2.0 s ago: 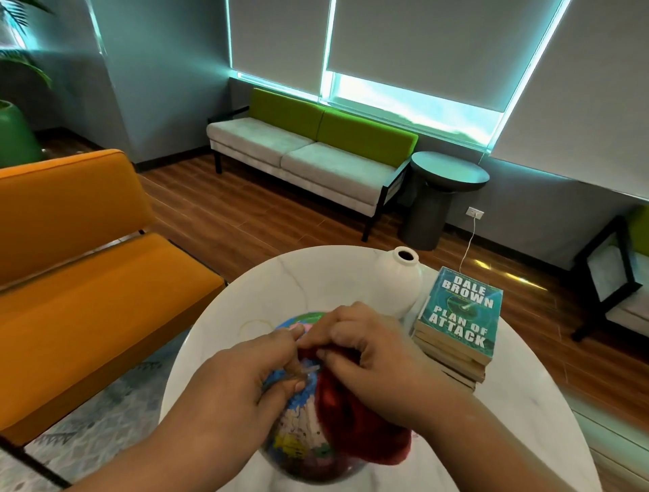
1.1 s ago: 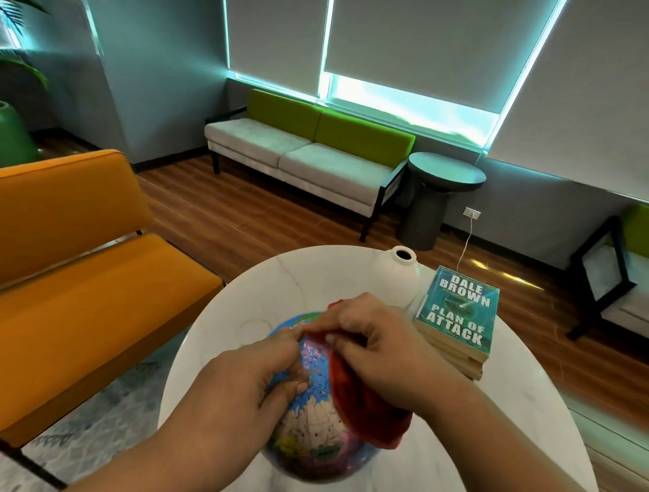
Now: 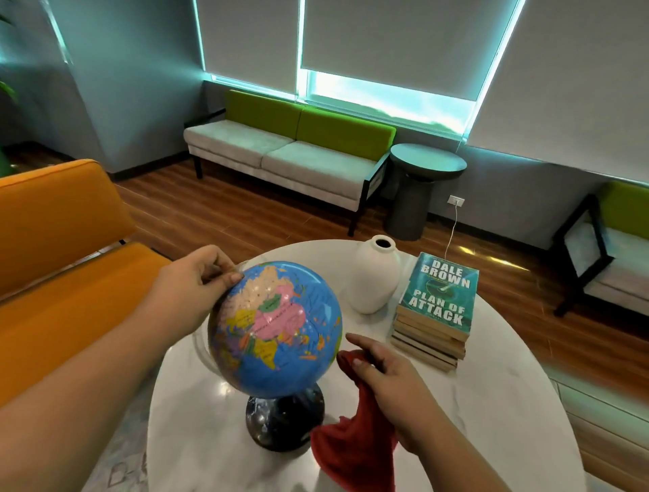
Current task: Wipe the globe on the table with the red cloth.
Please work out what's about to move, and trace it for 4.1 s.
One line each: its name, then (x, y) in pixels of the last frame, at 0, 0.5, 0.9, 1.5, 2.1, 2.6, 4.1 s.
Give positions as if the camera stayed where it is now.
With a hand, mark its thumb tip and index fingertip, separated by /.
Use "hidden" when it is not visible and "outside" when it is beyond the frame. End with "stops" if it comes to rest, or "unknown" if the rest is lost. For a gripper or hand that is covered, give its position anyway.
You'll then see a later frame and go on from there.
desk globe with black stand: (275, 330) (286, 306) (298, 304) (308, 308) (316, 316) (323, 317) (351, 318)
red cloth: (360, 441) (354, 441) (380, 456) (371, 474) (351, 466) (336, 457) (345, 467)
left hand: (239, 275)/(236, 277) (256, 245)/(247, 258) (270, 245)/(257, 257) (278, 247)/(270, 260) (291, 254)/(274, 269) (297, 257)/(284, 273) (337, 255)/(329, 263)
right hand: (352, 363)/(343, 339) (345, 358)/(343, 310) (368, 386)/(374, 388) (377, 441)/(371, 417) (345, 419)/(330, 406) (326, 404)/(309, 384) (347, 417)/(331, 397)

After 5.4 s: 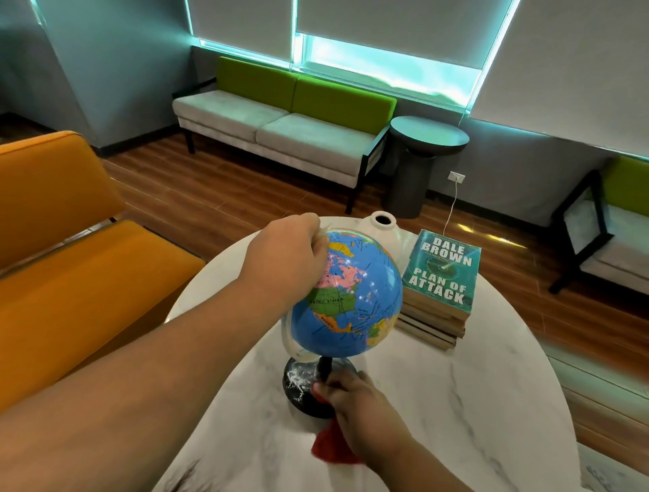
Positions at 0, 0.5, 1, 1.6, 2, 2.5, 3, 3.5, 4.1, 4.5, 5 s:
desk globe with black stand: (344, 294) (350, 300) (355, 303) (330, 326) (333, 330) (331, 327) (329, 326) (278, 324) (290, 327) (287, 310) (298, 319)
red cloth: (334, 442) (354, 436) (345, 442) (382, 443) (386, 439) (386, 441) (384, 445) (385, 449) (363, 443) (348, 439) (361, 408)
left hand: (323, 229)/(310, 244) (323, 239)/(309, 253) (328, 251)/(315, 261) (295, 271)/(303, 263) (317, 268)/(322, 238) (309, 264)/(301, 264) (324, 249)/(311, 255) (324, 255)/(339, 252) (328, 257)/(323, 260) (326, 231)/(320, 235) (347, 246)/(339, 249)
right hand: (330, 390)/(314, 369) (365, 384)/(351, 365) (347, 393)/(337, 373) (399, 404)/(382, 386) (402, 392)/(387, 376) (400, 398)/(388, 383) (400, 410)/(383, 391) (401, 411)/(390, 392) (368, 388)/(356, 373) (349, 385)/(337, 364) (351, 340)/(341, 334)

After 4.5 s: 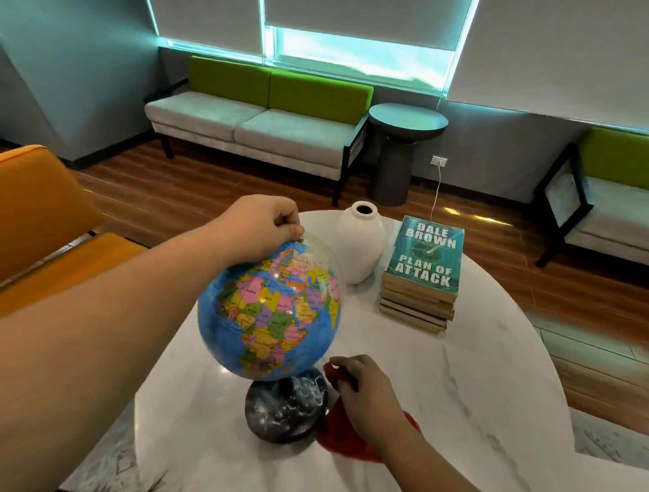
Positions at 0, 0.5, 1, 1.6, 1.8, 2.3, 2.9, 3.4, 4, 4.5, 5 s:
desk globe with black stand: (270, 309) (283, 317) (285, 295) (280, 287) (281, 297) (285, 302) (289, 304) (287, 298) (287, 296) (281, 290) (273, 286)
red cloth: (345, 431) (354, 400) (349, 382) (354, 395) (336, 413) (325, 424) (328, 431) (328, 436) (326, 445) (313, 450) (307, 449)
left hand: (302, 226)/(297, 230) (324, 238)/(317, 243) (254, 373)/(258, 352) (259, 348)/(264, 341) (256, 355)/(263, 349) (259, 360)/(265, 353) (260, 360)/(265, 353) (261, 357)/(266, 354) (265, 353)/(268, 351) (264, 347)/(266, 346) (263, 343)/(265, 341)
right hand: (341, 378)/(328, 358) (339, 333)/(329, 328) (338, 315)/(330, 324) (338, 353)/(338, 347) (318, 375)/(311, 365) (310, 385)/(295, 378) (319, 387)/(293, 375) (322, 394)/(297, 383) (322, 399)/(306, 391) (313, 414)/(296, 400) (313, 413)/(308, 404)

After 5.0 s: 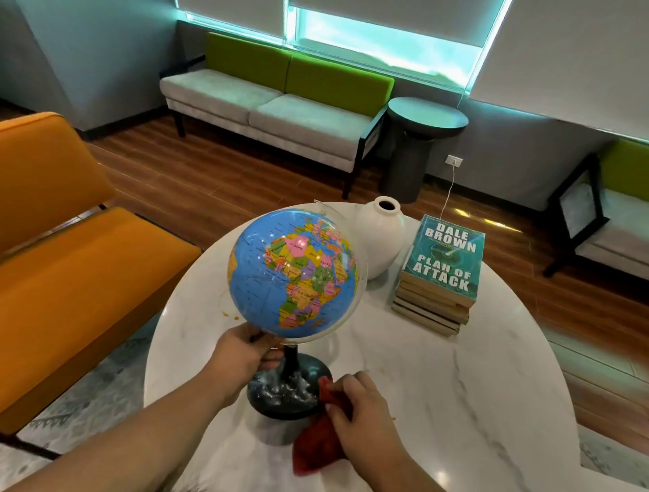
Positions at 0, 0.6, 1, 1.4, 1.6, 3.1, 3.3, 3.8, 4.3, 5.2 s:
desk globe with black stand: (292, 276) (292, 276) (303, 280) (303, 279) (304, 280) (313, 283) (312, 281) (311, 284) (312, 284) (320, 284)
red cloth: (318, 442) (322, 444) (330, 449) (326, 452) (330, 449) (344, 443) (337, 438) (349, 431) (342, 435) (346, 456)
left hand: (278, 333)/(281, 331) (279, 336)/(281, 332) (284, 336)/(286, 334) (286, 334)/(286, 332) (286, 336)/(288, 334) (289, 338)/(295, 334) (289, 338)/(295, 334) (291, 338)/(293, 337) (286, 341)/(292, 336) (293, 340)/(298, 333)
right hand: (325, 407)/(321, 397) (332, 404)/(329, 394) (331, 397)/(316, 379) (322, 398)/(303, 383) (328, 387)/(311, 376) (337, 383)/(321, 378) (329, 386)/(305, 376) (347, 371)/(331, 365) (342, 383)/(321, 373) (335, 400)/(316, 391)

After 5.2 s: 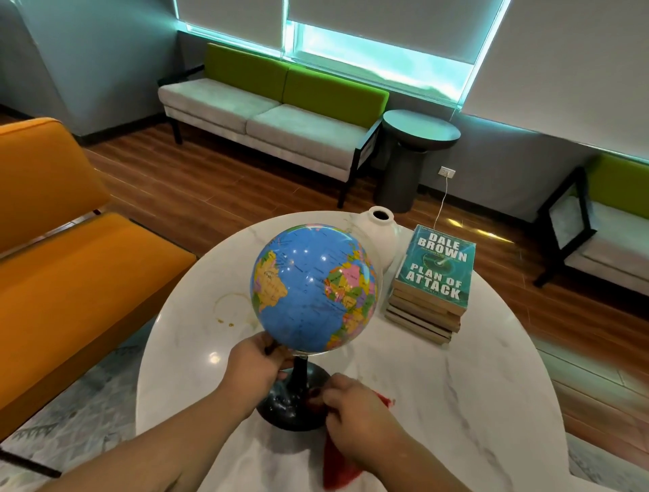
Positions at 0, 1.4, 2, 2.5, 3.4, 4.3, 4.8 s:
desk globe with black stand: (314, 291) (307, 289) (311, 294) (306, 292) (326, 298) (364, 291) (354, 288)
red cloth: (339, 463) (336, 467) (340, 458) (333, 456) (357, 421) (391, 408) (395, 408)
left hand: (288, 346)/(292, 340) (287, 342)/(289, 338) (285, 348)/(289, 345) (280, 347)/(285, 343) (306, 357)/(305, 349) (308, 373)/(331, 349) unknown
right hand: (328, 406)/(309, 397) (337, 417)/(311, 407) (328, 386)/(309, 370) (329, 402)/(303, 394) (359, 355)/(358, 331) (393, 335)/(379, 322) unknown

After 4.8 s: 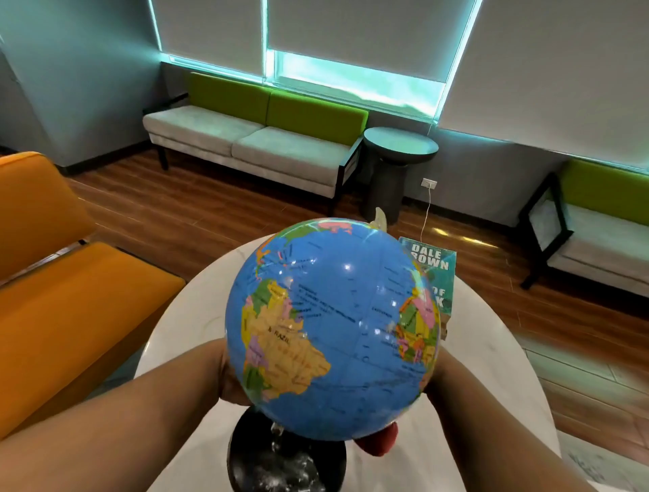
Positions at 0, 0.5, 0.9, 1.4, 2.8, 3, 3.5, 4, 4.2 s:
desk globe with black stand: (339, 303) (326, 300) (309, 300) (303, 307) (310, 312) (308, 314) (299, 314) (306, 321) (305, 326)
red cloth: (386, 419) (390, 419) (388, 461) (335, 483) (336, 476) (340, 475) (329, 480) (339, 478) (338, 482)

